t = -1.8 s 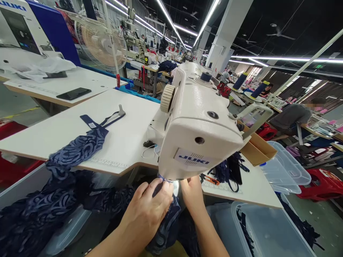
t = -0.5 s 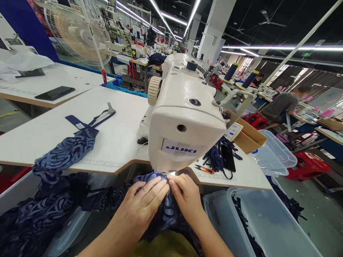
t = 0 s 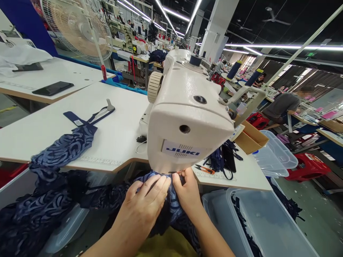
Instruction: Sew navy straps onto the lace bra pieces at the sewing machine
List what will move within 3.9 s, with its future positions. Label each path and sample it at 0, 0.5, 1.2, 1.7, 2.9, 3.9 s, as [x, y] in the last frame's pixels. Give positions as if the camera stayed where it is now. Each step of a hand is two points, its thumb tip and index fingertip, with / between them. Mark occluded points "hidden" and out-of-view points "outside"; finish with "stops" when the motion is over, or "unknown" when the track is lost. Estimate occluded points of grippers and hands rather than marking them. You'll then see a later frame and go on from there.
left hand: [164, 194]/[173, 181] [164, 193]/[171, 181] [186, 223]/[172, 183] [134, 199]/[146, 180] [150, 199]/[167, 183] [149, 200]/[164, 183]
right hand: [175, 175]/[176, 174] [180, 176]/[179, 179] [207, 189]/[205, 192] [194, 184]/[191, 186] [175, 175]/[167, 176] [175, 174]/[166, 177]

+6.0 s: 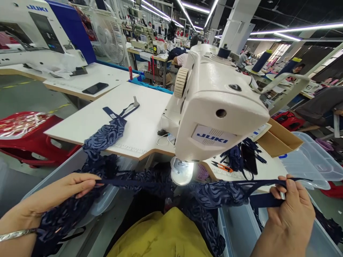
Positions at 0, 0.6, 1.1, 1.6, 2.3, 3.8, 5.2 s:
navy lace bra: [180, 194] [175, 195] [181, 199] [181, 202] [186, 200] [173, 188] [187, 191]
left hand: [95, 177]/[98, 185] [113, 146]/[116, 146] [182, 185]/[181, 190] [174, 193]/[182, 185] [183, 198]/[187, 190] [185, 204]/[186, 205] [177, 189]/[193, 181]
right hand: [284, 180]/[288, 181] [241, 179]/[242, 178] [189, 189]/[187, 184] [189, 188]/[184, 180] [198, 186]/[196, 185] [195, 201]/[193, 203] [189, 171]/[191, 168]

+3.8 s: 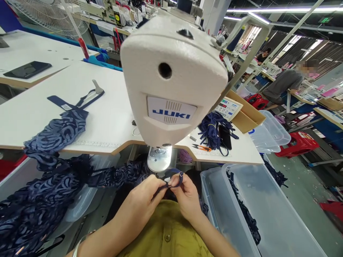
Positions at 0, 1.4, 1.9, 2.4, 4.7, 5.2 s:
navy lace bra: [150, 178] [165, 178] [168, 177] [167, 176] [163, 178] hidden
bundle of navy straps: [214, 129] [214, 129] [214, 129] [214, 129] [214, 129] [210, 113]
left hand: [164, 191]/[166, 190] [154, 178]/[170, 168] [159, 174]/[167, 164] [161, 168]/[167, 156] unknown
right hand: [173, 185]/[173, 188] [166, 158]/[169, 155] [170, 147]/[170, 148] [169, 144]/[166, 145] [240, 175]/[238, 177] [211, 128]/[216, 124]

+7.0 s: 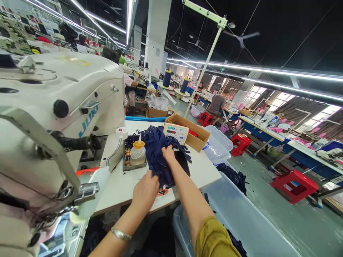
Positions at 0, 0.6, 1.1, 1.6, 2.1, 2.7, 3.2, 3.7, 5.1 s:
bundle of navy straps: [158, 148] [157, 146] [159, 148] [116, 204] stops
single navy strap: hidden [160, 177] [153, 186] [146, 187] [148, 185] [148, 185] [148, 185] [148, 185] hidden
left hand: [158, 182]/[155, 181] [158, 185]/[157, 188] [138, 202]/[140, 202] [135, 195]/[134, 191] [124, 241]/[128, 229] outside/[115, 229] outside outside outside
right hand: [161, 147]/[164, 145] [156, 163]/[156, 170] [152, 168]/[154, 166] [150, 200]/[148, 193] outside outside outside outside [70, 254]/outside

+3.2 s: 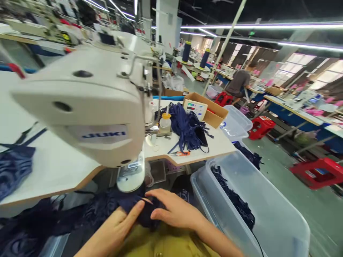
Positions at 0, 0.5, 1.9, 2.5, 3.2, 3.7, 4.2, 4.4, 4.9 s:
navy lace bra: [134, 206] [138, 213] [148, 195] [147, 192] [146, 194] [152, 193] [133, 205] [135, 206] [133, 201]
left hand: [138, 207]/[142, 207] [142, 210]/[146, 197] [126, 192]/[131, 177] [129, 194]/[132, 178] [124, 193]/[126, 178] [130, 193]/[131, 178] [51, 210]/[47, 205] [109, 204]/[128, 187] [110, 200]/[131, 179]
right hand: [149, 217]/[145, 197] [147, 209]/[141, 216] [141, 167]/[139, 173] [142, 165]/[140, 172] [141, 165]/[138, 173] [150, 174]/[150, 175] [145, 179]/[146, 184] [133, 173]/[138, 176] [144, 166]/[144, 165]

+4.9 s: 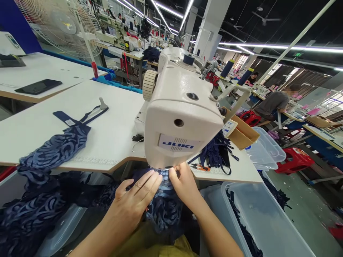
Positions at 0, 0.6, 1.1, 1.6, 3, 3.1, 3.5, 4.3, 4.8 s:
navy lace bra: [163, 203] [165, 202] [166, 200] [167, 197] [163, 203] [162, 204] [167, 199] [165, 191] [168, 191]
single navy strap: hidden hidden [197, 158] [199, 158] [187, 164] [186, 165] [176, 168] [174, 169] hidden
right hand: [173, 169]/[173, 169] [172, 168]/[171, 169] [200, 161]/[200, 163] [210, 166]/[207, 169] [182, 166]/[181, 168] [179, 169]/[180, 170] [169, 173]/[173, 168] [170, 169]/[172, 166] [173, 167]/[173, 164]

